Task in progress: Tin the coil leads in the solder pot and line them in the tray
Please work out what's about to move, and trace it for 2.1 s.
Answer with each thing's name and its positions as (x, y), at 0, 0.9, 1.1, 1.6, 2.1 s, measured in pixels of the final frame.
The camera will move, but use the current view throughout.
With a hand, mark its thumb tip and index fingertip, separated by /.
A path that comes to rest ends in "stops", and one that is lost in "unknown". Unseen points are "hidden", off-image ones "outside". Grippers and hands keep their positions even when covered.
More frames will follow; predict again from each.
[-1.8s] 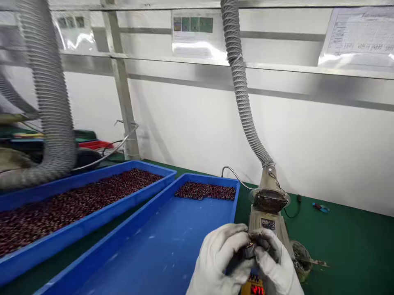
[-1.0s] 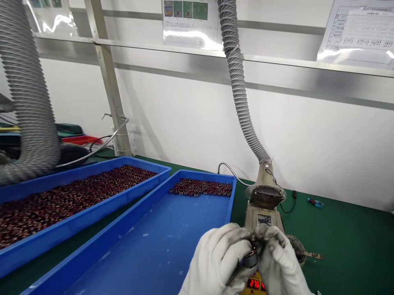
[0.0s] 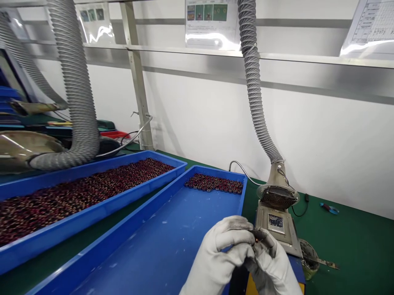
left hand: (253, 246)/(255, 248) (245, 238)/(245, 241) (234, 238)/(236, 225) (225, 233)/(227, 229) (231, 238)/(234, 229)
right hand: (253, 248)/(253, 234) (258, 254)/(249, 240) (262, 254)/(255, 236) (263, 259)/(254, 238) (264, 258)/(256, 238)

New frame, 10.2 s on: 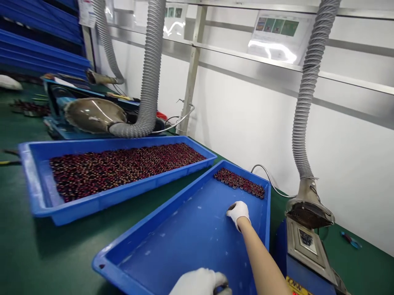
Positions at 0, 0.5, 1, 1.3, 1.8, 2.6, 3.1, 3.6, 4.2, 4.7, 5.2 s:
small round wire-wound coil: hidden hidden hidden hidden hidden (301, 258) (306, 267) (298, 266) (302, 255) (303, 258) (295, 261)
right hand: (228, 205)/(229, 206) (232, 194)/(234, 192) (218, 209)/(223, 193) (270, 252)/(258, 247) outside (324, 262)/(304, 244) (325, 257)/(312, 260) (316, 254)/(317, 255) (305, 262)/(294, 240) (320, 260)/(299, 249) (303, 264)/(290, 251)

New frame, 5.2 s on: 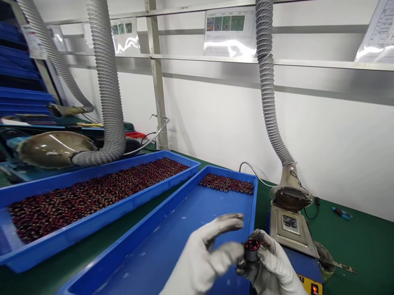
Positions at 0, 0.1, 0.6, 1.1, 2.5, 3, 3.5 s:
left hand: (242, 243)/(245, 231) (251, 254)/(256, 244) (247, 245)/(253, 248) (254, 261)/(264, 236) (237, 249)/(244, 255) (246, 239)/(249, 236) (237, 239)/(233, 232)
right hand: (256, 251)/(251, 241) (255, 252)/(251, 238) (257, 251)/(250, 236) (267, 244)/(256, 235) (260, 250)/(265, 239) unknown

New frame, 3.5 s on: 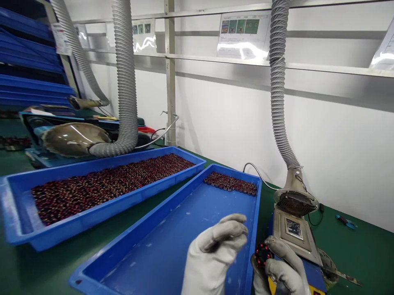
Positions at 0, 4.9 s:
small round wire-wound coil: (263, 255) (318, 214)
right hand: (262, 259)/(260, 271) (313, 215)/(309, 207)

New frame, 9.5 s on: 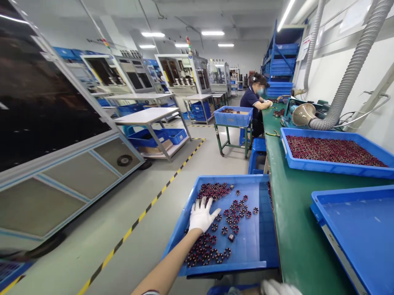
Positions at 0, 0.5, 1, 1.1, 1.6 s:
left hand: (216, 209)/(212, 198) (216, 215)/(213, 203) (217, 216)/(222, 203) (209, 229)/(221, 208) (223, 227)/(225, 214)

